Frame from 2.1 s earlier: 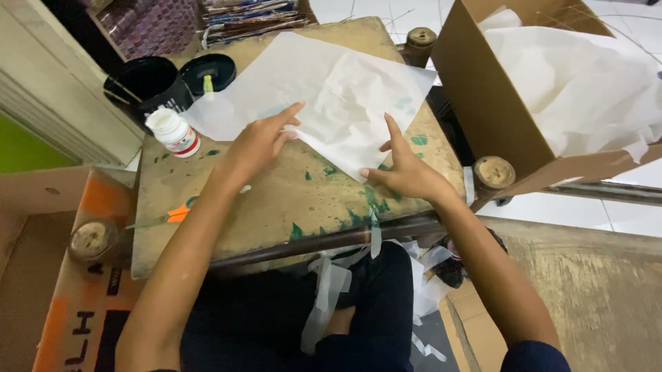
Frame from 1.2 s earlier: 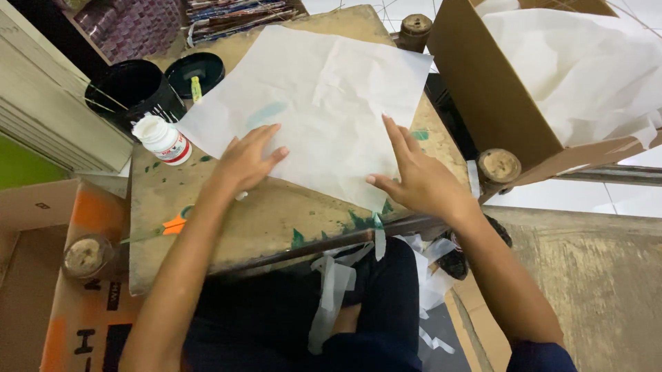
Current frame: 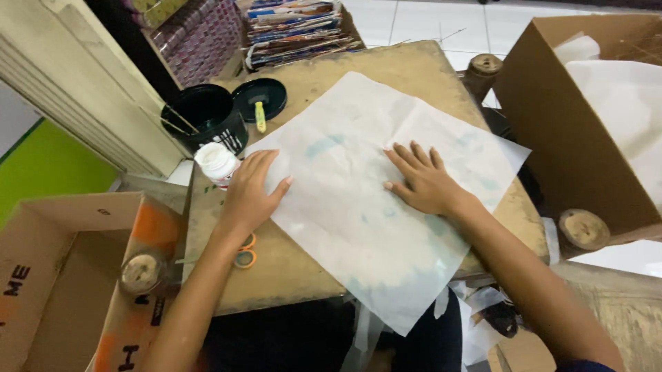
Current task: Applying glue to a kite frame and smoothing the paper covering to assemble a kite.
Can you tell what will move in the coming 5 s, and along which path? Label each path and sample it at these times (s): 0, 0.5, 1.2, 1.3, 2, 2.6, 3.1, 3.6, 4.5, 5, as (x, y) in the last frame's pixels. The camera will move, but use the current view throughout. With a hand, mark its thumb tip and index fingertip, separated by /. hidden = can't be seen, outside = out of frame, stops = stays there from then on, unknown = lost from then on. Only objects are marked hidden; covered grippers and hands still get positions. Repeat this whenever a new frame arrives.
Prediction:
white translucent kite paper sheet: (374, 186) (374, 188) (376, 188) (376, 188) (374, 186) (380, 188) (376, 191) (370, 191) (363, 199) (364, 196)
left hand: (290, 180)/(278, 153) (290, 181)/(272, 154) (351, 199)/(336, 165) (353, 202)/(336, 167) (355, 209)/(335, 169) (338, 205)/(321, 168) (331, 217)/(313, 175) (333, 198)/(315, 161) (336, 220)/(318, 169) (336, 204)/(318, 160)
right hand: (386, 185)/(387, 152) (383, 185)/(384, 155) (398, 171)/(403, 139) (401, 165)/(410, 137) (402, 172)/(410, 138) (410, 168)/(415, 132) (408, 177)/(411, 143) (403, 182)/(405, 149) (400, 182)/(404, 148) (402, 177)/(405, 143)

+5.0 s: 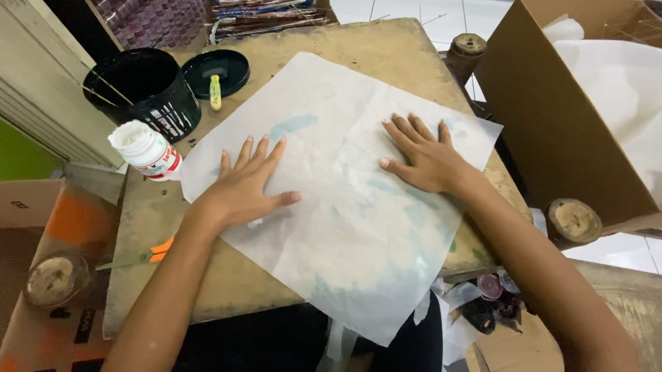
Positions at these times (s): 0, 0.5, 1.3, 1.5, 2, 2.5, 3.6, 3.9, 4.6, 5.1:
white translucent kite paper sheet: (337, 184) (342, 181) (339, 181) (337, 181) (336, 176) (367, 170) (347, 154) (338, 146) (345, 148) (340, 141)
white glue jar with red label: (147, 151) (147, 151) (147, 151) (147, 151) (147, 151) (147, 151) (147, 151) (147, 151) (147, 151) (167, 159)
left hand: (303, 193)/(284, 142) (306, 180)/(290, 136) (309, 170)/(289, 129) (333, 159)/(317, 120) (393, 127)/(379, 91) (366, 154)/(346, 116) (301, 130)/(283, 97) (305, 129)/(289, 98) (264, 160)/(260, 121) (186, 149)/(171, 114)
right hand: (380, 162)/(385, 124) (390, 158)/(397, 119) (456, 124)/(471, 86) (455, 125)/(463, 89) (464, 113)/(469, 86) (390, 161)/(395, 113) (349, 145)/(349, 114) (344, 166)/(343, 130) (347, 166)/(347, 125) (246, 167)/(225, 119)

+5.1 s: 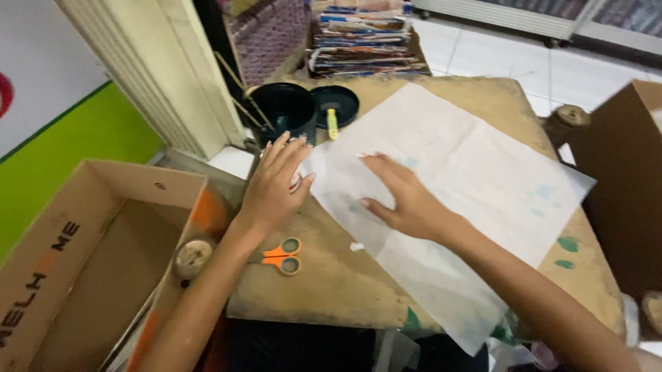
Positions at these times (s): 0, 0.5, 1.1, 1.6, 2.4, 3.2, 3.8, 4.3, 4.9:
white translucent kite paper sheet: (445, 196) (445, 196) (445, 196) (436, 196) (425, 204) (429, 197) stops
white glue jar with red label: (294, 180) (270, 176) (268, 197) stops
left hand: (315, 176)/(311, 147) (276, 187)/(253, 140) (302, 196)/(267, 140) (426, 203)/(413, 162) (414, 211)/(400, 172) (413, 215)/(400, 175) (416, 226)/(408, 185) (419, 223)/(404, 181) (411, 227)/(399, 184)
right hand: (365, 204)/(360, 163) (304, 194)/(292, 143) (361, 210)/(362, 157) (466, 215)/(472, 175) (446, 229)/(448, 193) (453, 221)/(457, 185) (453, 228)/(455, 190) (454, 232)/(460, 194) (467, 236)/(476, 191)

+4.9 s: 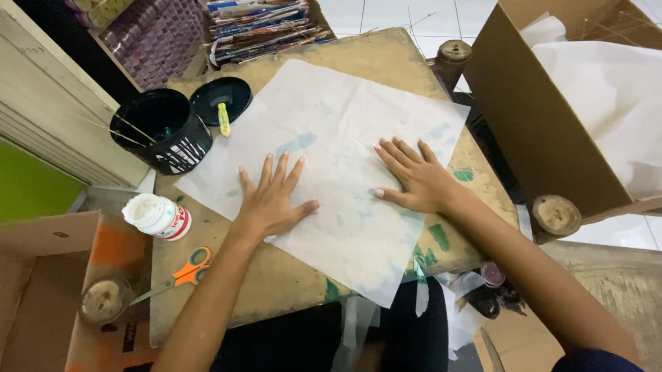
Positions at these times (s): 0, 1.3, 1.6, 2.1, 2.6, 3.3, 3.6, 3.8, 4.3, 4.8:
white translucent kite paper sheet: (329, 167) (321, 169) (324, 171) (327, 166) (346, 155) stops
left hand: (319, 202)/(302, 162) (382, 143)/(366, 113) (397, 134)/(390, 105) (382, 130)/(371, 103) (351, 153)/(337, 122) (329, 169)/(307, 143) (326, 168)/(306, 140) (323, 168)/(304, 138) (378, 158)/(357, 122) (566, 154)/(557, 106)
right hand: (375, 194)/(376, 148) (425, 130)/(430, 97) (440, 124)/(444, 88) (455, 106)/(448, 89) (381, 154)/(377, 121) (362, 179)/(357, 141) (362, 187)/(355, 152) (363, 180)/(356, 148) (426, 154)/(425, 121) (659, 145)/outside

